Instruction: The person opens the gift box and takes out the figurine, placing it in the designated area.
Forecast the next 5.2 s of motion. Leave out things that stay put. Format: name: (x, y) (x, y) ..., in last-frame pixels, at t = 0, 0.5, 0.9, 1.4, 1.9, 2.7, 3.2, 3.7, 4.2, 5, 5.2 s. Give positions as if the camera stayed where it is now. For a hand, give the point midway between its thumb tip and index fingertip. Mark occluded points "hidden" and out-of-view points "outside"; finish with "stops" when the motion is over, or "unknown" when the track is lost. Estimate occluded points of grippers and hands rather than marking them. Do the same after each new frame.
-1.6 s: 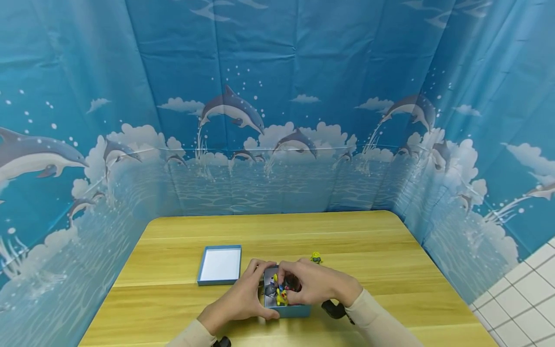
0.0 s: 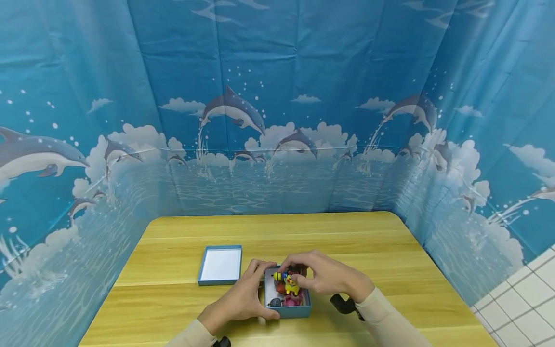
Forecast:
yellow and black cat figurine: (291, 283) (296, 280) (301, 276) (308, 274) (316, 271) (329, 266) (334, 263) (335, 260) stops
right hand: (293, 275) (297, 272) (302, 269) (310, 265) (319, 263) (335, 258) (339, 256) (342, 253) stops

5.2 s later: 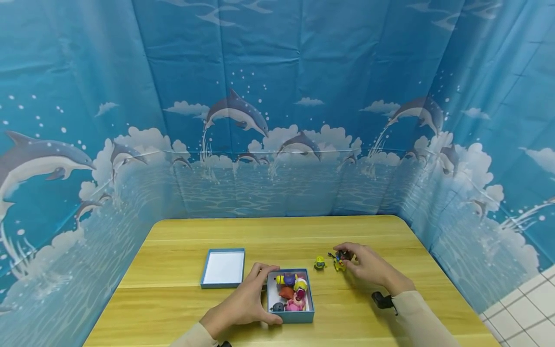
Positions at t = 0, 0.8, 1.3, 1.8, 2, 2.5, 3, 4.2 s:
right hand: (345, 255) (345, 256) (345, 256) (345, 256) (345, 255) (342, 253) (336, 253) (313, 264)

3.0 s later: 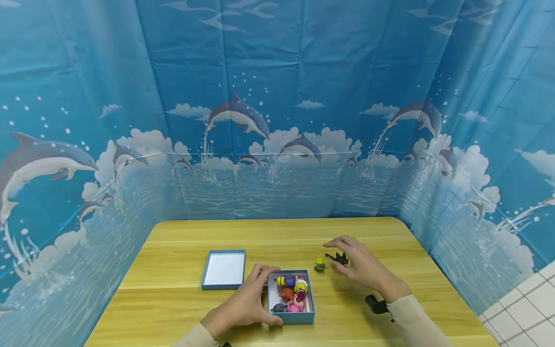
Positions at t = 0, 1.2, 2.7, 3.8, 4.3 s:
right hand: (336, 254) (314, 264) (290, 279) (287, 283) (288, 283)

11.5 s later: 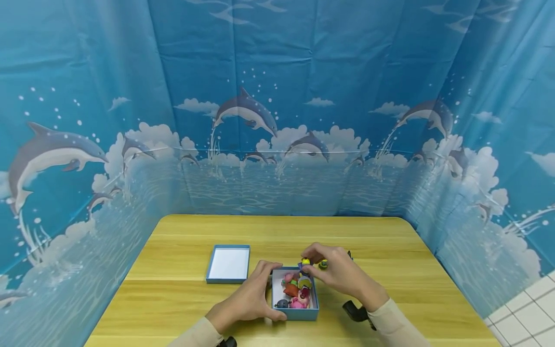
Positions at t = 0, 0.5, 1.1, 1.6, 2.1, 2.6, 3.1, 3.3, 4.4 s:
yellow and purple figurine: (304, 265) (309, 264) (317, 264) (324, 264) (334, 265) (343, 265) (352, 266) (355, 266) (364, 265)
right hand: (310, 264) (315, 262) (323, 260) (331, 260) (341, 260) (351, 261) (360, 261) (363, 262) (372, 261)

